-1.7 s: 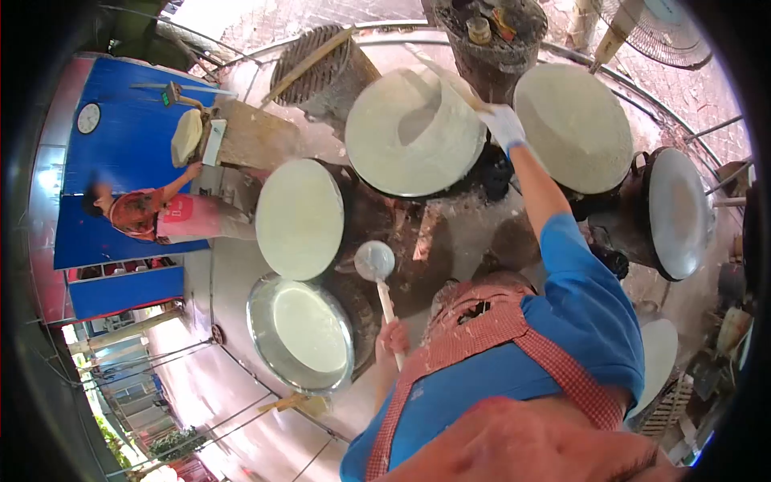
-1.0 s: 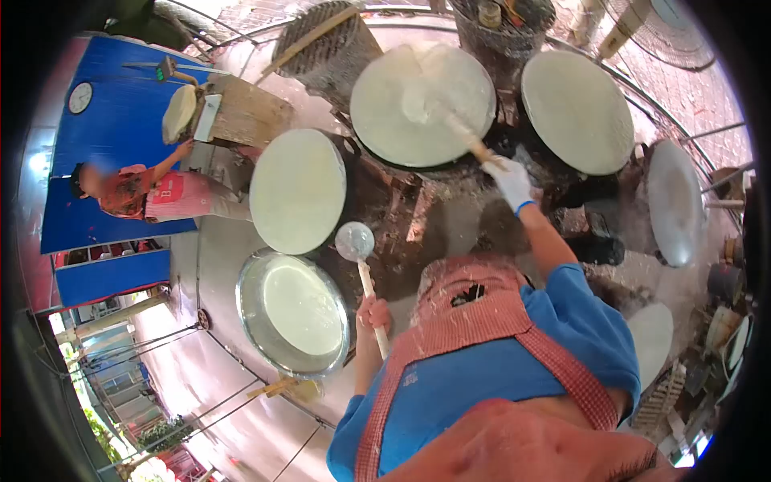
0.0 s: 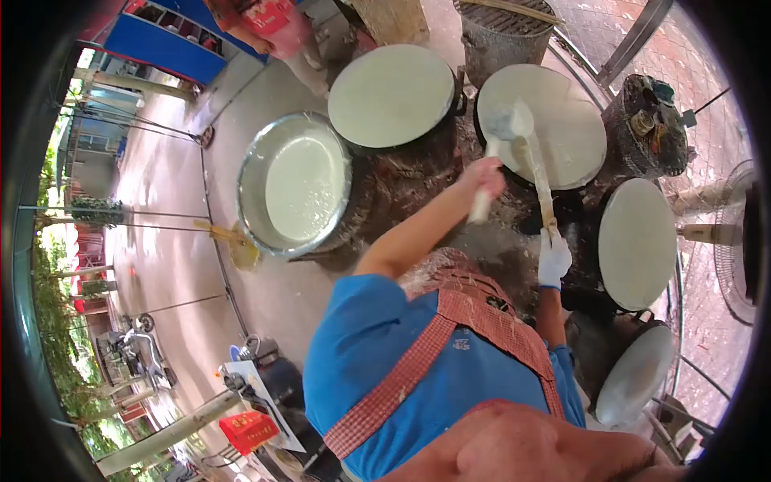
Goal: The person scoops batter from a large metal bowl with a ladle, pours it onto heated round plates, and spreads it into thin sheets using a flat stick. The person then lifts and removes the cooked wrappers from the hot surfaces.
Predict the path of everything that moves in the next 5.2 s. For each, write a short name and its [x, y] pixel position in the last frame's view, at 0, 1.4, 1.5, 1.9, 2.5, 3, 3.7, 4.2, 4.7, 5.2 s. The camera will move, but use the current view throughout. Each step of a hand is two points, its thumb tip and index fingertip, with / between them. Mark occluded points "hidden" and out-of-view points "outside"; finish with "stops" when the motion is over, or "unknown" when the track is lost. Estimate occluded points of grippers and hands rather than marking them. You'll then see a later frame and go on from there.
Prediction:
metal ladle with long handle: [493, 149] [266, 210] [227, 195] [131, 149] [453, 191] [643, 393] [690, 381] [648, 317] [641, 305] [640, 314]
flat wooden spreading stick: [541, 183] [306, 208] [287, 191] [203, 104] [482, 251] [579, 450] [616, 422] [640, 399] [639, 395] [638, 411]
left hand: [493, 162]/[491, 173] [265, 212]/[268, 211] [229, 204]/[231, 203] [155, 180]/[155, 168] [429, 199]/[437, 210] [631, 389]/[632, 387] [672, 377]/[688, 377] [632, 308]/[647, 310] [622, 295]/[637, 294] [619, 318]/[636, 305]
right hand: [545, 235]/[551, 230] [331, 229]/[345, 222] [312, 217]/[322, 204] [265, 158]/[273, 143] [470, 320]/[477, 315] [534, 457]/[532, 456] [599, 420]/[597, 421] [622, 397]/[620, 394] [613, 411]/[613, 407] [620, 426]/[620, 420]

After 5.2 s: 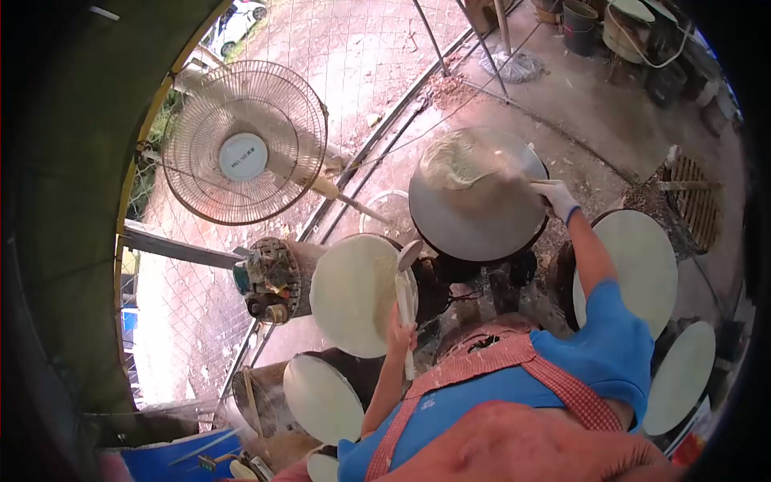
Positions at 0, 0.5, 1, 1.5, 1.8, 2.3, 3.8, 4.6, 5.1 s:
metal ladle with long handle: [404, 289] [403, 316] [403, 334] [394, 354] [383, 363] [376, 386] [405, 354] [387, 361] [400, 297]
flat wooden spreading stick: [500, 178] [464, 186] [468, 206] [474, 225] [579, 293] [504, 273] [532, 190] [505, 230] [535, 206]
left hand: [416, 326]/[399, 300] [420, 346]/[408, 331] [420, 361]/[409, 346] [412, 382]/[402, 366] [392, 389]/[385, 372] [383, 415]/[380, 395] [404, 379]/[404, 385] [387, 379]/[384, 394] [402, 314]/[397, 327]
right hand: [529, 195]/[525, 193] [516, 196]/[512, 198] [525, 203]/[518, 203] [535, 214]/[528, 213] [587, 314]/[585, 308] [507, 317]/[511, 310] [541, 230]/[545, 222] [527, 267]/[528, 260] [551, 249]/[553, 244]

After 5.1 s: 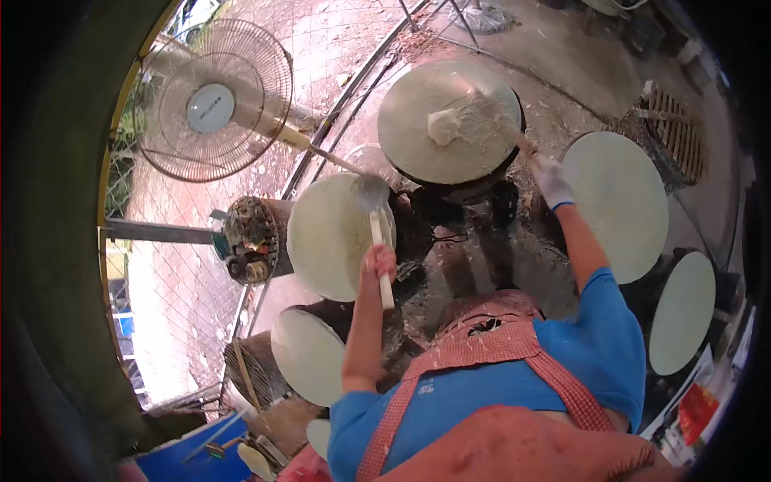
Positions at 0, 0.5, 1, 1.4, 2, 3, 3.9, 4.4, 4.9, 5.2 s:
metal ladle with long handle: [375, 224] [414, 183] [392, 296] [408, 397] [406, 421] [412, 414] [419, 469] [398, 473] [351, 472] [319, 446]
flat wooden spreading stick: [506, 123] [477, 181] [432, 213] [375, 290] [440, 280] [325, 267] hidden hidden [258, 383] [312, 415]
thin round cooked wrapper: [339, 236] [339, 236] [339, 236] [339, 236] [339, 236] [335, 244] [261, 342] [217, 414] [250, 394] [250, 394]
left hand: [379, 242]/[375, 257] [426, 194]/[425, 204] [393, 304]/[401, 299] [414, 405]/[419, 400] [412, 428]/[414, 422] [422, 421]/[418, 414] [431, 471]/[424, 467] [409, 476]/[401, 471] [357, 474]/[356, 472] [321, 443]/[328, 446]
right hand: [528, 165]/[530, 161] [508, 220]/[512, 211] [488, 261]/[492, 237] [438, 300]/[446, 287] [496, 311]/[502, 296] [347, 235]/[344, 226] [212, 357]/[210, 352] [192, 402]/[198, 400] [273, 380]/[273, 374] [335, 407]/[330, 400]

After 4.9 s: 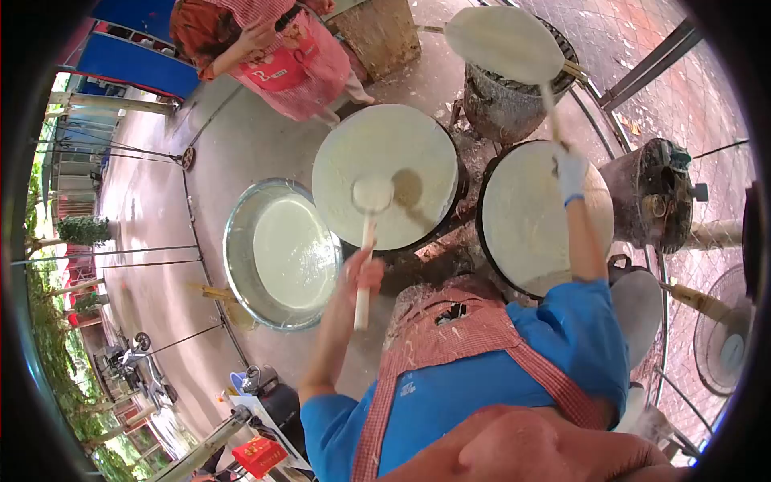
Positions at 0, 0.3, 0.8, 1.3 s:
metal ladle with long handle: [369, 234] [411, 156] [396, 163] [343, 234]
flat wooden spreading stick: [552, 108] [475, 175] [449, 190] [454, 190]
left hand: [365, 246]/[371, 249] [415, 162]/[409, 174] [404, 168]/[403, 177] [337, 261]/[353, 243]
right hand: [553, 147]/[555, 144] [490, 238]/[495, 224] [459, 239]/[465, 228] [469, 240]/[474, 228]

